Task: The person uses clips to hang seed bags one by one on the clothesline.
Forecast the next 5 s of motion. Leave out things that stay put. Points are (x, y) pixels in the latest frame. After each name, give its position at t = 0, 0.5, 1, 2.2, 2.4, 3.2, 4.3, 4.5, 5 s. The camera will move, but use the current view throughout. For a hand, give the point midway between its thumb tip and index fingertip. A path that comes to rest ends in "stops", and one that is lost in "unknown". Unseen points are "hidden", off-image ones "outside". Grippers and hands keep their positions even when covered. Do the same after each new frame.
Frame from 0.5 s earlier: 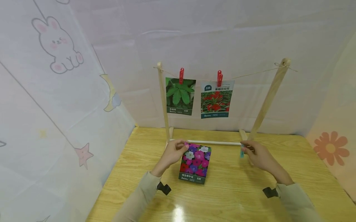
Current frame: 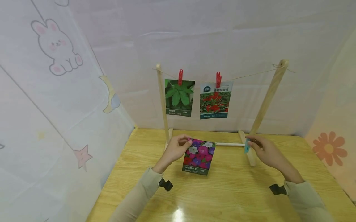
pink and purple flower seed packet: (199, 157) (204, 154) (211, 149) (227, 132) (229, 131) (239, 118) (247, 105) (248, 105) (251, 103)
light blue clothespin: (247, 146) (252, 138) (256, 133) (265, 115) (266, 112) (272, 99) (272, 85) (271, 82) (268, 77)
left hand: (196, 141) (201, 138) (207, 132) (220, 116) (223, 114) (231, 101) (239, 89) (239, 88) (243, 85)
right hand: (252, 140) (258, 133) (262, 128) (273, 112) (274, 108) (281, 93) (278, 77) (278, 74) (276, 68)

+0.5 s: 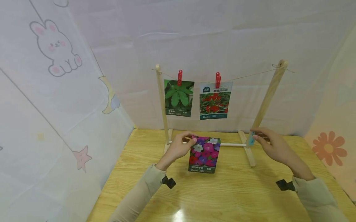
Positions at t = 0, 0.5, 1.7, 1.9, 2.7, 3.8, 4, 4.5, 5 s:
pink and purple flower seed packet: (204, 155) (211, 150) (226, 132) (229, 131) (239, 118) (246, 106) (248, 105) (250, 103) (253, 100)
light blue clothespin: (251, 139) (256, 133) (264, 116) (265, 112) (272, 99) (271, 85) (271, 83) (267, 77) (266, 71)
left hand: (201, 139) (207, 133) (220, 116) (222, 114) (231, 101) (238, 89) (239, 88) (242, 86) (246, 84)
right hand: (257, 134) (262, 129) (272, 112) (274, 109) (280, 93) (278, 77) (278, 75) (275, 68) (274, 62)

